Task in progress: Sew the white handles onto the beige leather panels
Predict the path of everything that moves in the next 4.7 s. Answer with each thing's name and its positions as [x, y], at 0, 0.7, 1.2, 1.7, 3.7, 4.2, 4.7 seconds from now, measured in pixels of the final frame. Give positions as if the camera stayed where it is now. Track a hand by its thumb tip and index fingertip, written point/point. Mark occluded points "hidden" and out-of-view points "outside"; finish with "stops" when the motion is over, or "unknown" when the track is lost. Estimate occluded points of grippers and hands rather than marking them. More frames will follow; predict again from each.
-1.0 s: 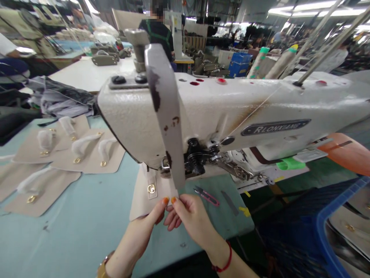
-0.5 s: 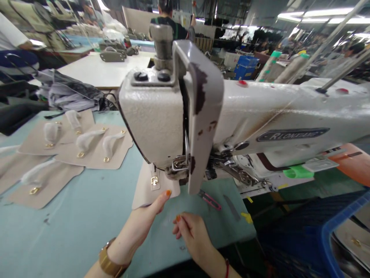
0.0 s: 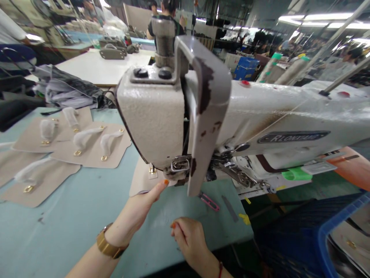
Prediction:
beige leather panel with white handle: [146, 176] [144, 173] [143, 181] [141, 186] [130, 181] [132, 182] [126, 187]
left hand: [169, 181]/[161, 187] [166, 176]/[162, 184] [156, 199]/[162, 193] [153, 194]/[161, 173] unknown
right hand: [177, 225]/[173, 233] [177, 225]/[172, 233] [181, 193]/[173, 199] [168, 183]/[172, 198] [171, 176]/[163, 188] [167, 213]/[167, 229] [167, 218]/[168, 228]

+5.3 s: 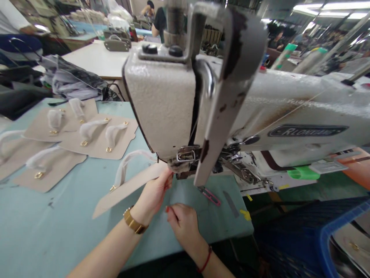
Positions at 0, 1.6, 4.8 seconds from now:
beige leather panel with white handle: [131, 185] [149, 223] [130, 226]
left hand: [173, 168]/[164, 182] [173, 171]/[171, 160] [151, 193]/[147, 176]
right hand: [170, 209]/[170, 221] [172, 175]/[177, 189] unknown

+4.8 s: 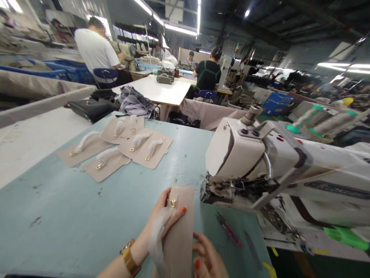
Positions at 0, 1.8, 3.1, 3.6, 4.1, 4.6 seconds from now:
beige leather panel with white handle: [175, 232] [188, 171] stops
beige leather panel with white handle: [153, 150] [159, 247] outside outside outside outside
left hand: [182, 209]/[177, 192] [159, 251]/[159, 229] [136, 255]/[146, 267] [163, 248]/[168, 248] [170, 267]/[176, 250] outside/[184, 265]

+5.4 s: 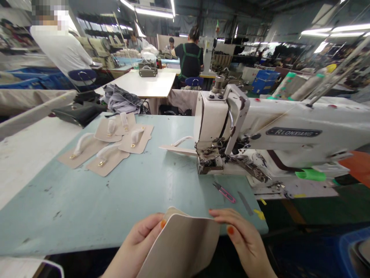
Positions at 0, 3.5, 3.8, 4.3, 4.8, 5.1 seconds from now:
beige leather panel with white handle: [180, 246] [181, 165] [180, 163] [181, 158] stops
left hand: [169, 220]/[176, 223] [187, 153]/[185, 152] [186, 157]/[185, 154] [185, 168]/[180, 176] [186, 166]/[176, 174] [184, 166]/[175, 173]
right hand: [226, 228]/[212, 222] [200, 167]/[193, 179] [201, 167]/[193, 178] [198, 169]/[191, 178] [198, 166]/[191, 180] [198, 165]/[189, 178]

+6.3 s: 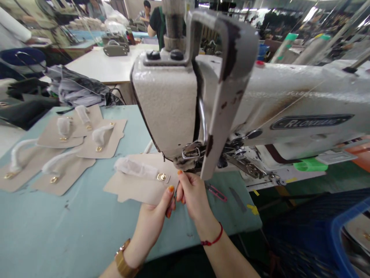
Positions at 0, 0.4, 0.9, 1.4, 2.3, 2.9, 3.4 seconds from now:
beige leather panel with white handle: [140, 178] [155, 196] [158, 190] [158, 190] [158, 190] [145, 194] [139, 192]
left hand: [174, 187]/[173, 208] [187, 187]/[191, 210] [155, 156]/[160, 151] [132, 160]/[134, 164] [148, 111]/[155, 111] [172, 186]/[176, 166] [171, 187]/[171, 173]
right hand: [180, 171]/[180, 193] [184, 172]/[193, 191] [215, 192]/[214, 189] [211, 195]/[209, 190] [223, 194]/[221, 186] [183, 182]/[189, 197] [182, 181]/[188, 197]

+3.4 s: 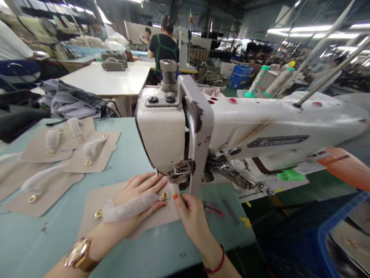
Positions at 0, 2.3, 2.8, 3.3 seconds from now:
beige leather panel with white handle: [131, 208] [129, 197] [129, 188] [145, 182]
left hand: [163, 201]/[164, 186] [165, 186]/[163, 186] unknown
right hand: [175, 195]/[181, 212] [175, 196]/[171, 213] [173, 186]/[170, 200] [173, 182]/[170, 197]

